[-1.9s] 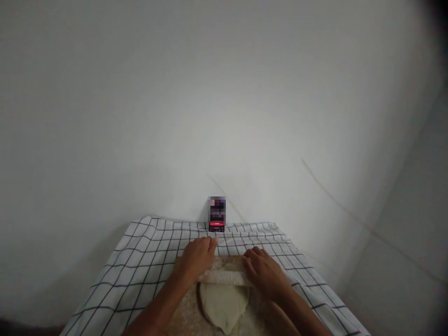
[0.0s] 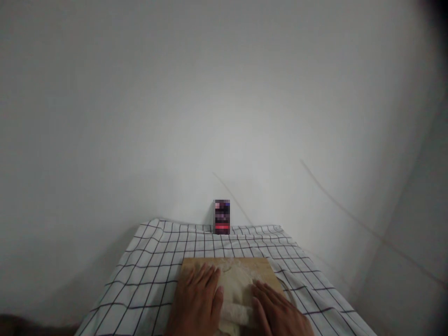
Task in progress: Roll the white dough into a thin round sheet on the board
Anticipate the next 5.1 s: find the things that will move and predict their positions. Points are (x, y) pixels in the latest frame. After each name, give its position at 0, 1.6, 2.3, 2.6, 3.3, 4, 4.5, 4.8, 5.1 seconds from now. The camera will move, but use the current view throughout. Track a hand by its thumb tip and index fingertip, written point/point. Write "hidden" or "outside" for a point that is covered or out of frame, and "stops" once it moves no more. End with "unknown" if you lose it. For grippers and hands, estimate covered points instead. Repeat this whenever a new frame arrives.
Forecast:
flour-covered rolling pin: (235, 314) (236, 320) (233, 283) (234, 291) (232, 295) (236, 309) (232, 284) (233, 291) (237, 306)
left hand: (219, 292)/(224, 272) (220, 308)/(227, 292) (222, 249)/(219, 259) (222, 253)/(218, 260) (221, 260)/(220, 263) (221, 295)/(221, 274) (224, 258)/(221, 256) (222, 265)/(220, 260) (221, 294)/(223, 276)
right hand: (254, 299)/(248, 286) (246, 317)/(249, 301) (248, 257)/(250, 266) (249, 263)/(249, 270) (252, 275)/(247, 271) (254, 300)/(246, 285) (250, 268)/(242, 264) (251, 274)/(244, 270) (253, 298)/(246, 284)

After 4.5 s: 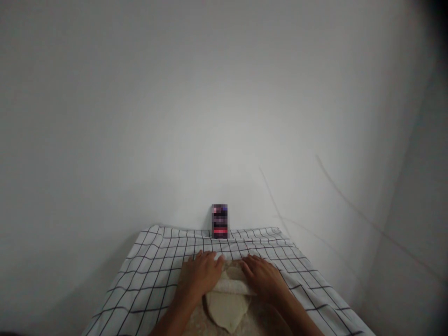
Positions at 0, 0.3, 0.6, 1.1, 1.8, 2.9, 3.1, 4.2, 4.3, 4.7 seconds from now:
flour-covered rolling pin: (230, 287) (231, 293) (235, 308) (232, 295) (230, 278) (232, 296) (234, 310) (232, 282) (232, 285) (233, 302)
left hand: (221, 260)/(219, 259) (219, 268)/(218, 264) (218, 296)/(221, 278) (220, 271)/(222, 267) (219, 244)/(216, 253) (220, 274)/(221, 269) (220, 302)/(223, 280) (221, 259)/(221, 261) (218, 265)/(221, 264) (219, 299)/(221, 279)
right hand: (247, 270)/(240, 267) (248, 275)/(242, 272) (250, 299)/(244, 286) (246, 276)/(242, 273) (241, 255)/(243, 262) unknown

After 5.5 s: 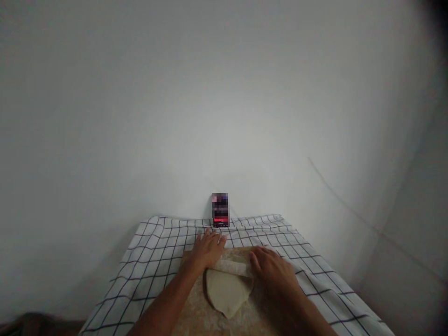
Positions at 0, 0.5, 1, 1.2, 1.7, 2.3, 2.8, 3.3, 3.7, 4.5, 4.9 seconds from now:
flour-covered rolling pin: (233, 267) (233, 267) (234, 290) (234, 263) (234, 288) (234, 270) (230, 258) (233, 265) (234, 286) (232, 263) (234, 267)
left hand: (222, 245)/(225, 238) (221, 247)/(221, 242) (219, 257)/(221, 251) (219, 257)/(220, 250) (219, 276)/(220, 259) (220, 253)/(221, 251) (220, 231)/(214, 242) (217, 247)/(219, 250) (219, 275)/(222, 260) (219, 247)/(218, 250) (219, 253)/(220, 253)
right hand: (253, 253)/(253, 260) (252, 259)/(251, 266) (251, 266)/(249, 268) (252, 263)/(249, 265) (253, 279)/(251, 280) (247, 250)/(249, 259) (242, 236)/(245, 245) unknown

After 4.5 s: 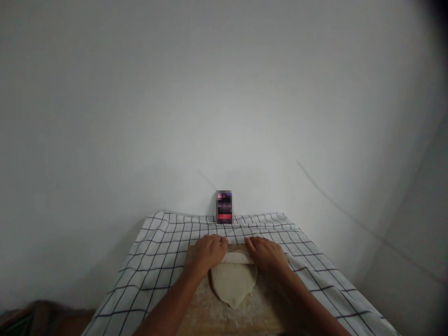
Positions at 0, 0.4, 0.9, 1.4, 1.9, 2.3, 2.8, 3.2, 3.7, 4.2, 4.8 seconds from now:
flour-covered rolling pin: (236, 258) (237, 262) (239, 276) (233, 290) (231, 272) (231, 280) (233, 295) (233, 279) (232, 305) (235, 279) (237, 282)
left hand: (223, 242)/(222, 245) (223, 247)/(224, 248) (226, 273)/(226, 254) (216, 299)/(225, 284) (216, 254)/(217, 241) (214, 263)/(219, 254) (216, 290)/(220, 263) (221, 258)/(221, 244) (215, 280)/(222, 259) (219, 260)/(222, 249) (219, 269)/(222, 253)
right hand: (247, 239)/(250, 248) (250, 249)/(248, 249) (255, 272)/(251, 263) (248, 285)/(256, 284) (249, 261)/(249, 262) (249, 268)/(251, 266) (251, 293)/(249, 281) (253, 269)/(251, 265) (247, 319)/(248, 293) (245, 257)/(242, 253) (250, 265)/(243, 254)

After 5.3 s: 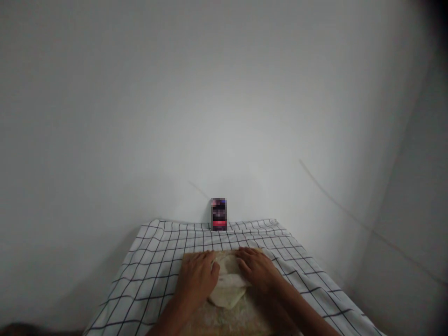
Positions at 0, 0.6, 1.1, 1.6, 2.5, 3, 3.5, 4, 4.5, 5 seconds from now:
flour-covered rolling pin: (230, 280) (227, 269) (227, 267) (226, 270) (227, 282) (226, 269) (225, 271) (225, 280) (222, 287) (225, 274)
left hand: (214, 262)/(216, 256) (211, 246)/(212, 251) (213, 239)/(212, 250) (212, 244)/(212, 253) (210, 262)/(216, 256) (212, 248)/(214, 250) (213, 249)/(214, 252) (210, 262)/(216, 256) (210, 272)/(216, 263) (214, 255)/(217, 255)
right hand: (239, 259)/(234, 256) (237, 244)/(239, 253) (237, 242)/(239, 250) (236, 245)/(239, 255) (241, 267)/(238, 265) (238, 248)/(241, 257) (240, 254)/(241, 259) (241, 269)/(239, 270) (238, 282)/(237, 278) (235, 259)/(237, 265)

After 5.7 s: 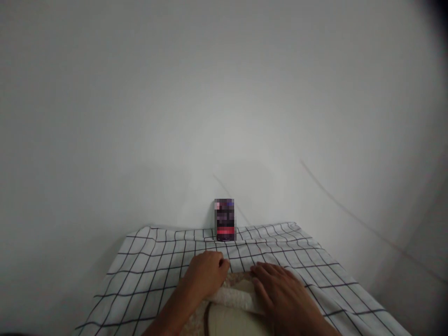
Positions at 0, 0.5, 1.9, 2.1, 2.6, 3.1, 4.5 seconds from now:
flour-covered rolling pin: (234, 299) outside (243, 326) outside (239, 285) (239, 308) (245, 293)
left hand: (226, 259)/(222, 271) (219, 312)/(226, 290) (219, 300)/(225, 285) (220, 317)/(227, 294) (219, 244)/(218, 253) (218, 278)/(224, 271) (225, 260)/(227, 256)
right hand: (258, 287)/(251, 285) outside/(256, 310) (259, 326)/(253, 294) outside/(252, 305) (250, 254)/(250, 260) (260, 302)/(252, 288) (263, 262)/(265, 271)

